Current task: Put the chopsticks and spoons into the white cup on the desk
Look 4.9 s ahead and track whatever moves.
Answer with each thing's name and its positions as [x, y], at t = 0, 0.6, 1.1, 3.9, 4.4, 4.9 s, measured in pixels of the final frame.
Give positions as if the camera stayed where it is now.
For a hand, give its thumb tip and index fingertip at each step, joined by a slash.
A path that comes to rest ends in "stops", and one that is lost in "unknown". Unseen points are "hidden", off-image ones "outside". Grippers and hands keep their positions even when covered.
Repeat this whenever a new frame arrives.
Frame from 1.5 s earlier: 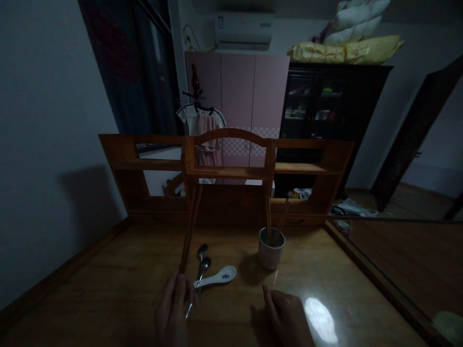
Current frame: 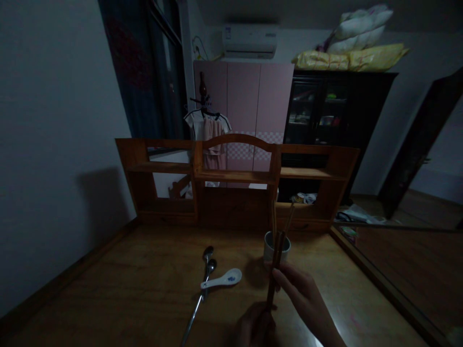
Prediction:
dark brown chopsticks: [274, 275] [271, 283] [273, 283] [277, 281] [288, 253] [296, 232]
left hand: [268, 311]/[276, 311] [266, 310]/[275, 310] [262, 304]/[276, 313] [265, 307]/[272, 308] [253, 297]/[267, 301] [257, 300]/[271, 308]
right hand: [278, 274]/[269, 264] [272, 286]/[266, 282] [274, 287]/[272, 292] [284, 277]/[280, 263] unknown

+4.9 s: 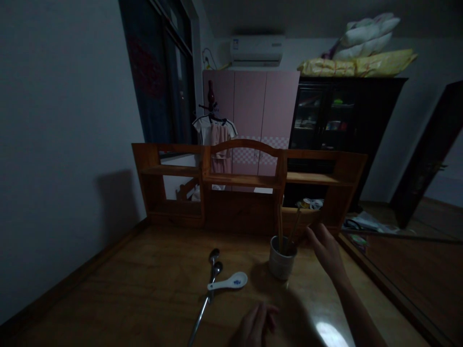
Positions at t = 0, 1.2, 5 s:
right hand: [309, 228]/[309, 231] [323, 242]/[324, 238] [293, 228]/[292, 229]

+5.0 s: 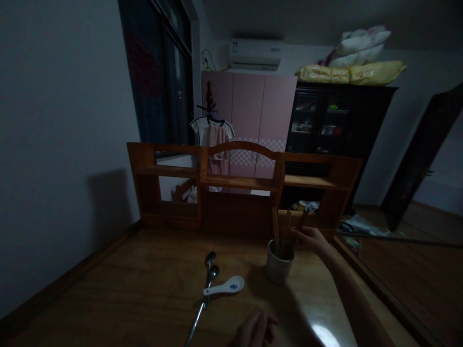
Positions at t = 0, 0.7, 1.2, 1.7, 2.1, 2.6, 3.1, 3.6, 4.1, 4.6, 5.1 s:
right hand: [291, 231]/[289, 232] [288, 233]/[285, 233] [291, 234]/[289, 238] [294, 233]/[290, 238] [294, 232]/[291, 239] [295, 233]/[292, 240] [296, 234]/[293, 241] [295, 230]/[289, 230] [295, 230]/[289, 230] [292, 233]/[288, 234] [290, 235]/[287, 236]

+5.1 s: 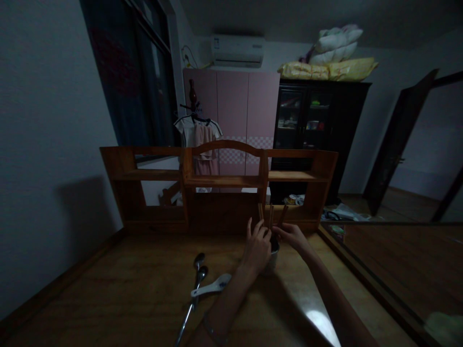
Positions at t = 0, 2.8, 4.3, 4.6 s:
white ceramic spoon with blue pattern: [213, 286] [213, 286] [241, 317] [243, 307]
right hand: [274, 229]/[272, 230] [268, 306]/[263, 310] [253, 315]/[256, 331] [255, 311]/[255, 323]

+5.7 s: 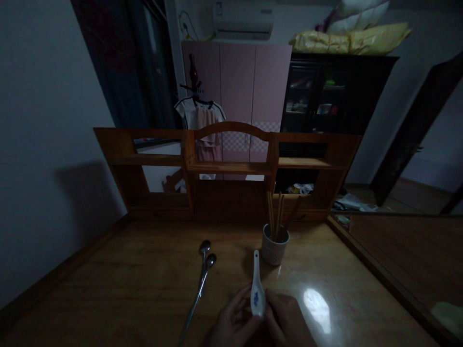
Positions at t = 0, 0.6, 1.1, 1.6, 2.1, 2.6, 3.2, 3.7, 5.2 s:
white ceramic spoon with blue pattern: [257, 286] [251, 285] [248, 283] [247, 282] [249, 288] [251, 290] [253, 290] [263, 296] [276, 223]
left hand: [260, 318]/[256, 286] [252, 301]/[252, 284] [251, 298]/[247, 281] [248, 300]/[244, 280] [246, 297]/[247, 286] [247, 299]/[250, 289] [247, 301]/[249, 288] [256, 308]/[260, 293] [241, 296]/[243, 296]
right hand: [264, 306]/[261, 314] [260, 304]/[260, 310] [262, 301]/[258, 303] [262, 305]/[253, 300] [262, 312]/[254, 316] [263, 312]/[255, 313] [264, 307]/[256, 301] [269, 290]/[267, 293] [291, 212]/[285, 211]

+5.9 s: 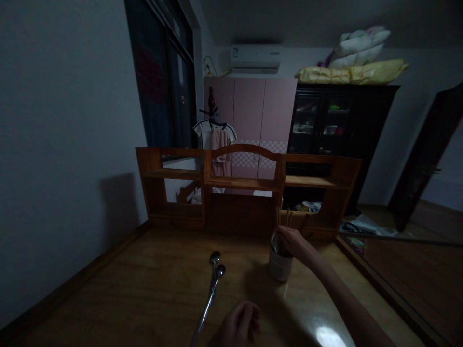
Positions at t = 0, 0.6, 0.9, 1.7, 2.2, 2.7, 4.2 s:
long-handled metal spoon: [208, 306] [208, 306] [208, 306] [211, 298] [213, 298] [306, 270] [280, 248]
left hand: [252, 302]/[258, 314] [252, 302]/[259, 316] [253, 301]/[259, 314] [211, 299]/[212, 293] [216, 305]/[215, 304] [259, 309]/[263, 315] [254, 310]/[260, 326]
right hand: [280, 234]/[274, 236] [280, 240]/[274, 244] [280, 239]/[274, 239] [271, 313]/[270, 316] [274, 307]/[273, 317] [312, 260]/[310, 268] [276, 251]/[278, 254]

